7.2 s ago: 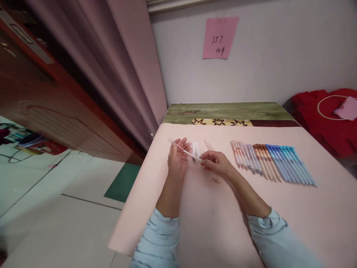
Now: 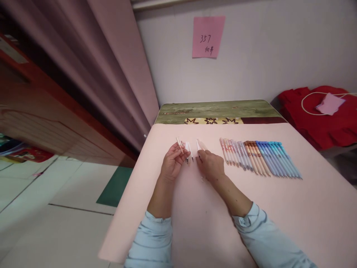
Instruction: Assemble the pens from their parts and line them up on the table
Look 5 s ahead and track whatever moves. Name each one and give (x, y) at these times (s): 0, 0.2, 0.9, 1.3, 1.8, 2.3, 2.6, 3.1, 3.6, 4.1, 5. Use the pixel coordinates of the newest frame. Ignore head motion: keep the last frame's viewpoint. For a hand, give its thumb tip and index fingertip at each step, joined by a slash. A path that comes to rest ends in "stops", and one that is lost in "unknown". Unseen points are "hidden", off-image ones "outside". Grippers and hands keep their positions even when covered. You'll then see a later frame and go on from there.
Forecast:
pink patterned pen barrel: (180, 146) (182, 148) (176, 149) (179, 151) (180, 150) (180, 150) (171, 149) (170, 149) (170, 148) (173, 148) (177, 148)
white pen refill: (198, 147) (198, 146) (194, 150) (194, 151) (191, 152) (188, 152) (180, 150) (182, 151) (181, 150) (184, 151) (186, 152)
left hand: (183, 150)/(181, 143) (185, 151)/(183, 144) (185, 149)/(183, 150) (188, 149)/(184, 152) (188, 149)/(184, 151) (189, 148)/(186, 151) (178, 145)/(177, 149) (179, 145)/(177, 152) (178, 145)/(176, 151) (182, 145)/(180, 151) (186, 147)/(184, 151)

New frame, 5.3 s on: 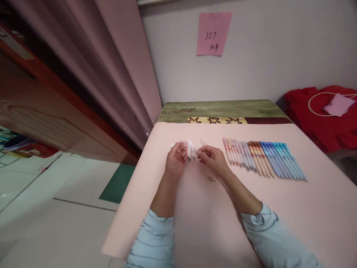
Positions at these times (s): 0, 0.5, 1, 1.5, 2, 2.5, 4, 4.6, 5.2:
pink patterned pen barrel: (177, 146) (174, 148) (182, 145) (182, 146) (182, 146) (183, 146) (187, 147) (193, 147) (226, 144)
white pen refill: (192, 147) (187, 154) (190, 149) hidden hidden hidden hidden hidden hidden
translucent pink pen tip: (198, 153) (194, 158) (195, 152) (196, 151) (196, 152) (196, 153) (196, 154) (195, 155) (210, 156)
left hand: (180, 142)/(184, 146) (175, 144)/(177, 144) (186, 144)/(190, 144) (187, 144)/(188, 147) (184, 143)/(186, 146) (186, 144)/(187, 147) (190, 145)/(189, 149) (192, 145)/(191, 150) (177, 149)/(176, 148)
right hand: (198, 152)/(197, 155) (195, 159)/(195, 162) (197, 152)/(194, 156) (196, 153)/(199, 154) (194, 154)/(198, 154) (199, 149)/(197, 160) (194, 153)/(197, 160) (192, 154)/(196, 156) (227, 151)/(230, 153)

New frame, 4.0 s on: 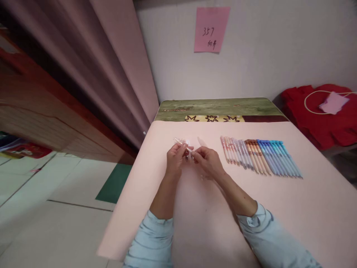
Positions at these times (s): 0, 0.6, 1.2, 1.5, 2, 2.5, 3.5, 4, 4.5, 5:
pink patterned pen barrel: (184, 146) (190, 146) (224, 143) (220, 144) stops
pink patterned pen barrel: hidden hidden (179, 146) (179, 146) (176, 147) (176, 147) (174, 143) (176, 143) (174, 142) (168, 143)
white pen refill: hidden hidden (190, 149) (190, 149) (190, 149) (197, 144) (196, 145) (196, 145) (195, 146) (185, 149)
translucent pink pen tip: (193, 153) (192, 154) (206, 155) (213, 156) (223, 157) stops
left hand: (187, 144)/(187, 148) (189, 144)/(188, 149) (174, 148)/(173, 147) (177, 150)/(177, 149) (173, 154)/(174, 147) (175, 151)/(176, 150) (177, 141)/(177, 144) (180, 143)/(178, 143) (178, 143)/(177, 143) (171, 143)/(172, 143)
right hand: (192, 152)/(194, 159) (190, 153)/(193, 155) (225, 149)/(228, 152) (218, 148)/(223, 153) (198, 156)/(191, 152) (201, 154)/(198, 151) (209, 151)/(208, 154) (206, 150)/(206, 151) (205, 150)/(205, 151) (199, 156)/(199, 157)

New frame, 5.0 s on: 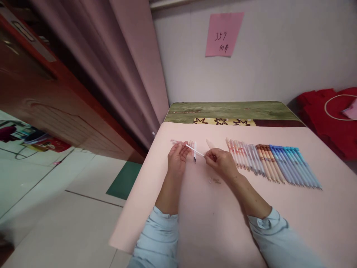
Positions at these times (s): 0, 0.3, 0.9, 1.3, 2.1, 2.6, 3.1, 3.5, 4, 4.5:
pink patterned pen barrel: (178, 143) (178, 143) (188, 143) (173, 143) (178, 143) (182, 143) (192, 144) (191, 144) (191, 145) (194, 145)
white pen refill: (194, 150) (194, 151) (198, 150) (185, 147) (189, 147) (191, 148) hidden hidden hidden hidden
translucent pink pen tip: hidden hidden hidden (215, 151) (203, 154) (203, 154) (203, 150) (204, 151) stops
left hand: (181, 143)/(182, 143) (182, 142)/(181, 143) (192, 144)/(192, 143) (176, 143)/(176, 142) (182, 143)/(181, 143) (186, 143)/(185, 143) (197, 146)/(197, 146) (194, 145)/(194, 145) (195, 145)/(195, 145) (197, 146)/(197, 146)
right hand: (208, 157)/(208, 159) (209, 159)/(208, 160) (207, 155)/(207, 157) (216, 150)/(219, 153) (208, 158)/(208, 158) (206, 156)/(207, 155) (207, 149)/(206, 157) (209, 147)/(205, 159) (202, 153)/(206, 154) (207, 148)/(205, 161)

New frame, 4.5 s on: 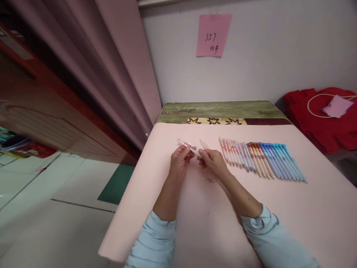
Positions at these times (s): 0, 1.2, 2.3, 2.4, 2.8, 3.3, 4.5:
pink patterned pen barrel: (187, 146) (237, 148) (235, 150) stops
pink patterned pen barrel: (184, 149) (184, 149) (185, 149) (186, 149) (186, 151) (177, 145) (172, 146)
white pen refill: (190, 151) (190, 151) (193, 149) (194, 149) (198, 148) (194, 146) (182, 149)
translucent pink pen tip: (197, 154) hidden (240, 162) stops
left hand: (190, 147)/(191, 147) (180, 150)/(179, 149) (187, 153)/(182, 151) (187, 154)/(182, 152) (185, 158)/(185, 156) (181, 146)/(180, 147) (173, 145)/(175, 146)
right hand: (200, 149)/(199, 161) (236, 150)/(244, 155) (194, 164)/(193, 165) (196, 163)/(196, 164) (201, 157)/(204, 158) (202, 156)/(202, 158) (215, 147)/(214, 147)

